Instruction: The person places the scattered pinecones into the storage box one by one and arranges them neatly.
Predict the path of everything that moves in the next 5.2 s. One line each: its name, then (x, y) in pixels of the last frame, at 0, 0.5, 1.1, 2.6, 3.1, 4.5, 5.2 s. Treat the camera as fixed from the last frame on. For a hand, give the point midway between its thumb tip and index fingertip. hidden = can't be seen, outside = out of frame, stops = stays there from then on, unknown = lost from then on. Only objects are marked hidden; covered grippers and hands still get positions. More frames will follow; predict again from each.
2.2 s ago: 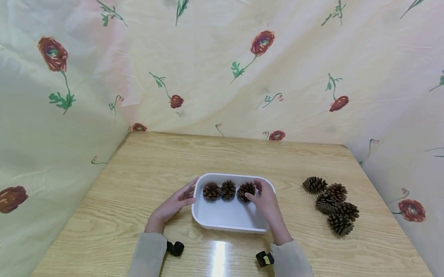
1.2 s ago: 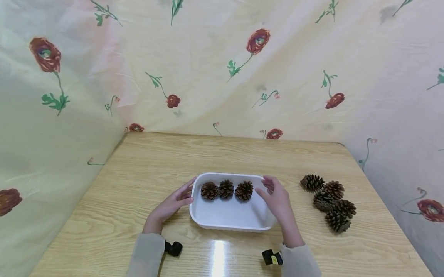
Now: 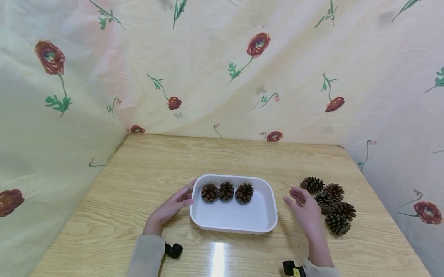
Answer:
brown pinecone: (338, 224) (338, 224) (338, 224) (338, 221) (332, 215) (288, 195) (275, 195)
right hand: (297, 192) (324, 201) (345, 206) (350, 218) (343, 210) (298, 197) (285, 197)

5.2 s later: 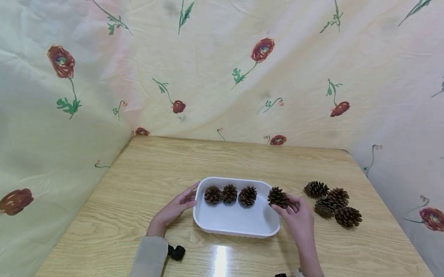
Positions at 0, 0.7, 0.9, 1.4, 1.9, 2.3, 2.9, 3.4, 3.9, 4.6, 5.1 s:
brown pinecone: (278, 199) (270, 196) (267, 196) (262, 194) (259, 193) (264, 193) (261, 198) stops
right hand: (289, 201) (281, 199) (278, 199) (272, 197) (269, 196) (274, 196) (275, 194) (276, 193) (291, 192) (319, 197) (332, 199)

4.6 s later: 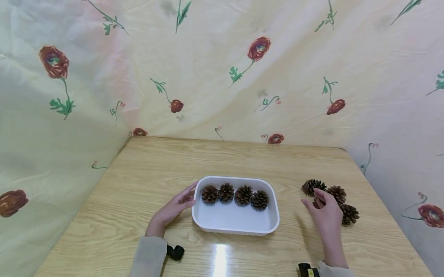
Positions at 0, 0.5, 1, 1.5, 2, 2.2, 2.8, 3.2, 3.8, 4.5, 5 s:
dark pinecone: (320, 202) (320, 202) (324, 204) (322, 205) (321, 207) (320, 205) (310, 198) (297, 195) (280, 196) (254, 203) (239, 204)
right hand: (317, 195) (330, 198) (333, 200) (331, 203) (330, 205) (330, 203) (320, 196) (306, 194) (289, 195) (263, 202) (248, 204)

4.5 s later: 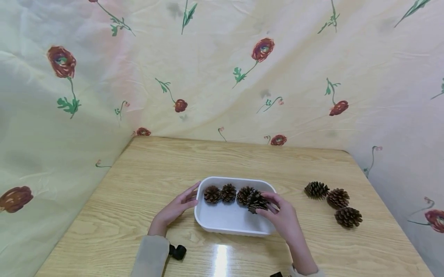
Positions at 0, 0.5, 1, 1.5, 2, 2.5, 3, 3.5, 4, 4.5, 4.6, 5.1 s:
dark pinecone: (257, 202) (242, 204) (227, 208) (218, 210) (212, 212) stops
right hand: (266, 202) (251, 204) (235, 210) (226, 210) (220, 212) (218, 213) (218, 213) (232, 208) (252, 204) (272, 202) (276, 202) (292, 203)

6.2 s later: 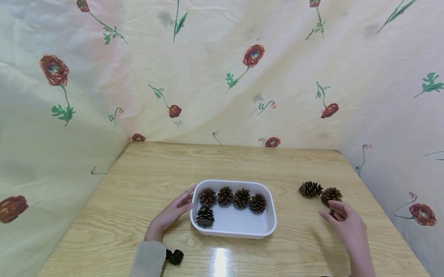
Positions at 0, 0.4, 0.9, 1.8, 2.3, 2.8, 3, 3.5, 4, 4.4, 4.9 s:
large brown pinecone: (339, 215) (339, 215) (339, 215) (343, 215) (339, 211) (324, 203) (315, 203) (298, 204) (277, 208) (255, 208) (230, 212)
right hand: (332, 206) (353, 204) (362, 208) (355, 211) (353, 207) (336, 201) (327, 201) (308, 202) (285, 205) (264, 206) (238, 211)

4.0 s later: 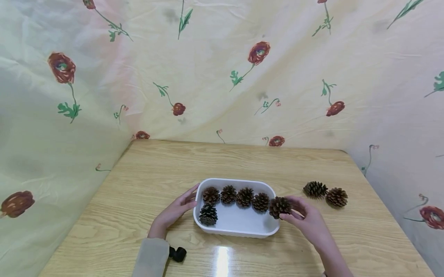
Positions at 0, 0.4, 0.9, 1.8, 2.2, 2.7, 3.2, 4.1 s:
large brown pinecone: (280, 208) (258, 207) (233, 212) (225, 217) stops
right hand: (289, 205) (267, 205) (241, 210) (232, 215) (232, 216) (244, 207) (269, 201) (311, 202)

